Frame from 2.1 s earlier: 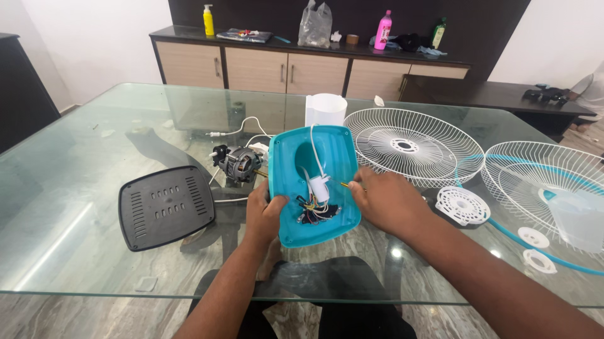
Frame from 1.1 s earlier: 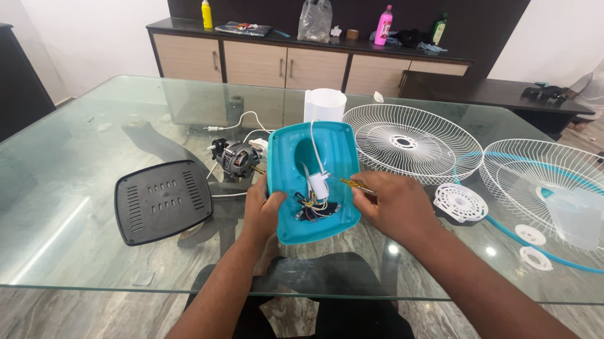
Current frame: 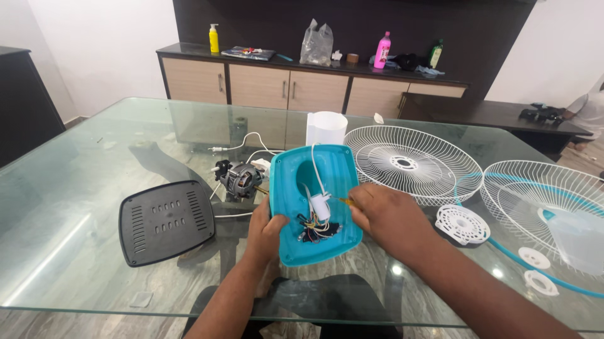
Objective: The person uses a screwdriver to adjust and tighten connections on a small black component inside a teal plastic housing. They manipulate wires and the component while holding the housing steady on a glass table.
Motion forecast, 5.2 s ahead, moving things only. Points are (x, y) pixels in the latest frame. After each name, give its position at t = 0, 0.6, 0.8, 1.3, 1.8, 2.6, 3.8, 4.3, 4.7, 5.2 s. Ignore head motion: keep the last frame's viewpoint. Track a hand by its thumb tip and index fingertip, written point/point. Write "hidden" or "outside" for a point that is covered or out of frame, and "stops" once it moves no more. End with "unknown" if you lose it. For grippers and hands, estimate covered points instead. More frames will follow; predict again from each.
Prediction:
yellow-handled screwdriver: (346, 201) (350, 201) (344, 199) (347, 200) (341, 200) (344, 197) (337, 200) (348, 204) (342, 202) (333, 204)
left hand: (283, 220)/(288, 202) (284, 224)/(288, 198) (284, 226)/(288, 196) (284, 228)/(291, 195) (284, 227)/(292, 200) (281, 228)/(290, 203) (283, 231)/(289, 192) (282, 231)/(292, 198) (281, 230)/(289, 195) (285, 236)/(298, 205)
right hand: (350, 212)/(354, 200) (348, 211)/(358, 198) (351, 213)/(354, 202) (350, 199)/(357, 204) (360, 219)/(352, 203) (356, 210)/(358, 199) (349, 212)/(348, 203) (344, 210)/(356, 199) (357, 214)/(353, 202) (336, 203)/(348, 217)

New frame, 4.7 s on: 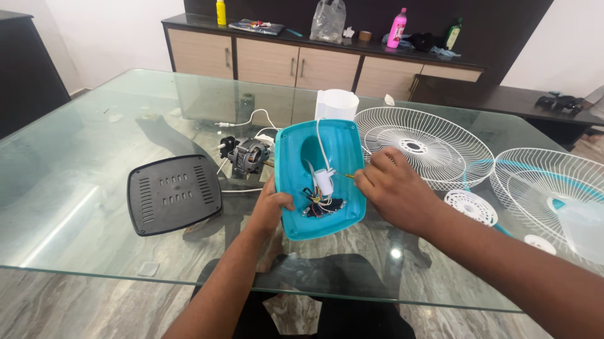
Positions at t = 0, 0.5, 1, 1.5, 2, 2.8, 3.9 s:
yellow-handled screwdriver: (350, 176) (339, 179) (366, 181) (361, 183) (354, 183) stops
left hand: (286, 204)/(295, 170) (290, 209)/(304, 180) (290, 204)/(302, 180) (296, 196)/(303, 175) (296, 194)/(304, 175) (288, 207)/(303, 173) (288, 206)/(303, 177)
right hand: (364, 188)/(361, 177) (343, 178)/(354, 193) (363, 185)/(370, 175) (365, 195)/(366, 184) (363, 202)/(359, 187) (361, 198)/(359, 186) (368, 199)/(359, 184)

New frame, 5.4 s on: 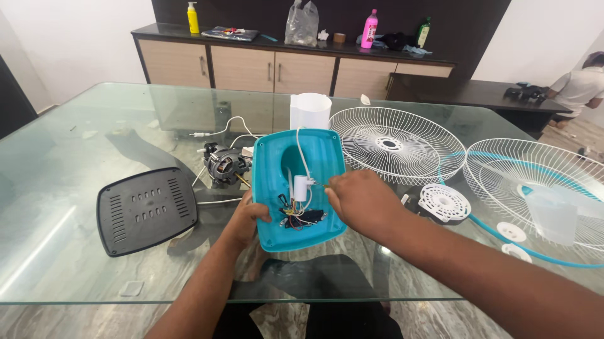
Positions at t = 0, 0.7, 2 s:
yellow-handled screwdriver: (326, 186) (326, 188) (295, 180)
right hand: (326, 194)/(334, 192) (328, 194)/(332, 185) (283, 202)/(287, 195)

